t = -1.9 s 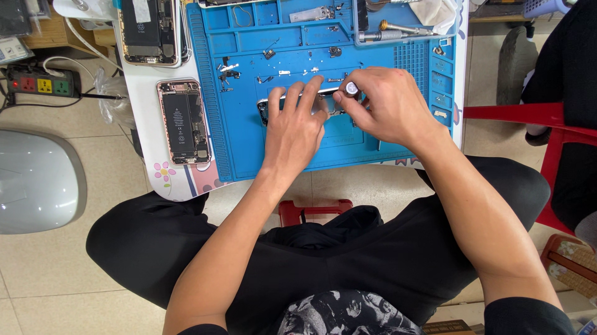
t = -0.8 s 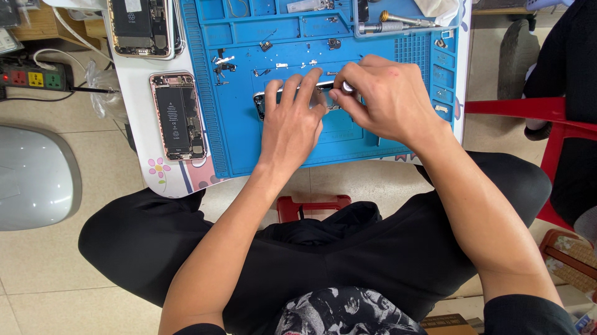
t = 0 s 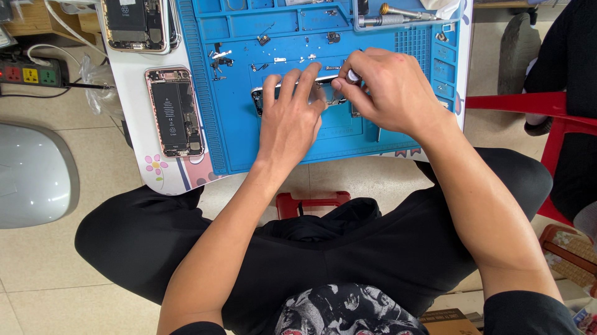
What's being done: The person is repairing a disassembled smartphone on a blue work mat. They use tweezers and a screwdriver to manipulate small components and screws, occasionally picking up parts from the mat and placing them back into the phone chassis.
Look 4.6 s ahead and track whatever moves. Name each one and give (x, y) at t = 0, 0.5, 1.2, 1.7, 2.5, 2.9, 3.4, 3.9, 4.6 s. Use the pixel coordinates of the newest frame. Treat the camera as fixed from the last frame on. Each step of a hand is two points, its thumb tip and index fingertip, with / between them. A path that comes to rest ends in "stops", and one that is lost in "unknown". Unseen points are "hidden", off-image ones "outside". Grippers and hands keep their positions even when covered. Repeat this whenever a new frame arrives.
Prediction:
silver precision screwdriver: (353, 77) (356, 78) (353, 69) (352, 71) (350, 73) (350, 73) (345, 77) (343, 81) (330, 77)
opened smartphone with white-edged screen: (308, 95) (307, 95) (307, 95) (307, 95) (306, 94) (306, 94) (297, 90) stops
left hand: (311, 101)/(316, 93) (311, 102)/(317, 93) (311, 104)/(316, 97) (310, 103)/(316, 95) (310, 102)/(315, 96) (310, 101)/(316, 94) (314, 106)/(320, 107) stops

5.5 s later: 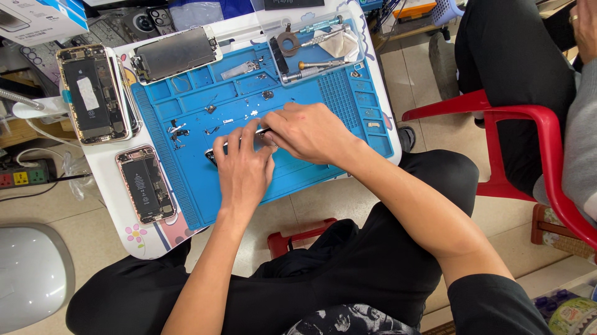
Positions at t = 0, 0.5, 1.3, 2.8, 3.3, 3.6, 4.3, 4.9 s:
opened smartphone with white-edged screen: (243, 144) (243, 144) (245, 145) (252, 155) (248, 152) (247, 149) (250, 137) (255, 143)
left hand: (265, 153)/(270, 153) (265, 152)/(269, 153) (266, 152)/(270, 153) (263, 164)/(269, 168) (261, 159)/(269, 166) (261, 154)/(266, 160) (259, 147)/(266, 148) (260, 146)/(262, 143)
right hand: (265, 131)/(274, 129) (267, 131)/(279, 129) (268, 129)/(275, 130) (272, 148)/(270, 141) (265, 138)/(265, 132) (269, 134)/(266, 128) (270, 125)/(263, 118) (275, 124)/(264, 118)

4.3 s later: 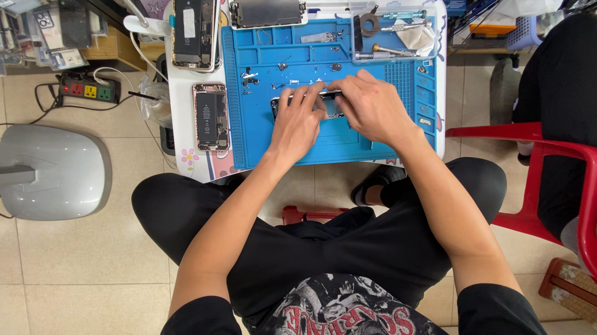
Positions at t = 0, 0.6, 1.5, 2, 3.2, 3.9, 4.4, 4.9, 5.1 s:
silver precision screwdriver: hidden hidden (390, 96) (342, 129) (337, 129) (361, 117) (415, 39) (404, 47) (395, 44)
right hand: (338, 96)/(333, 89) (341, 98)/(332, 90) (392, 89)/(383, 96) (339, 130)/(335, 122) (341, 135)/(336, 123) (353, 120)/(346, 117) (415, 41)/(411, 33) (407, 51)/(407, 40) (405, 59)/(404, 56)

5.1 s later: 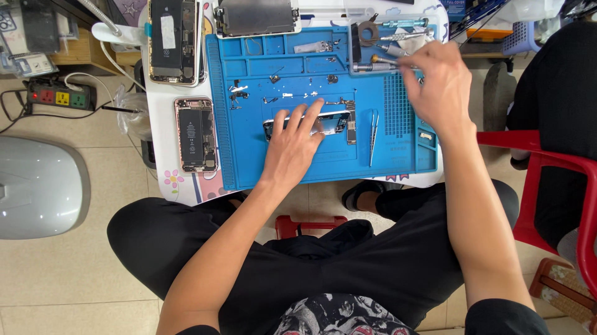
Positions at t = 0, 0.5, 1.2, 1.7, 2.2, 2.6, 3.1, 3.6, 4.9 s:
metal tweezers: (373, 136) (365, 145) (374, 76) (338, 44) (319, 49) (318, 49) (317, 50) (317, 50) (323, 46)
left hand: (313, 130)/(315, 135) (315, 136)/(312, 135) (307, 128)/(313, 111) (305, 126)/(313, 134) (311, 125)/(318, 126) stops
right hand: (404, 66)/(401, 63) (377, 139)/(377, 140) (381, 83)/(382, 79) (345, 48)/(344, 47) (328, 54)/(327, 52) (328, 56)/(326, 53) (330, 53)/(329, 50) (329, 54)/(328, 50) (329, 54)/(328, 57)

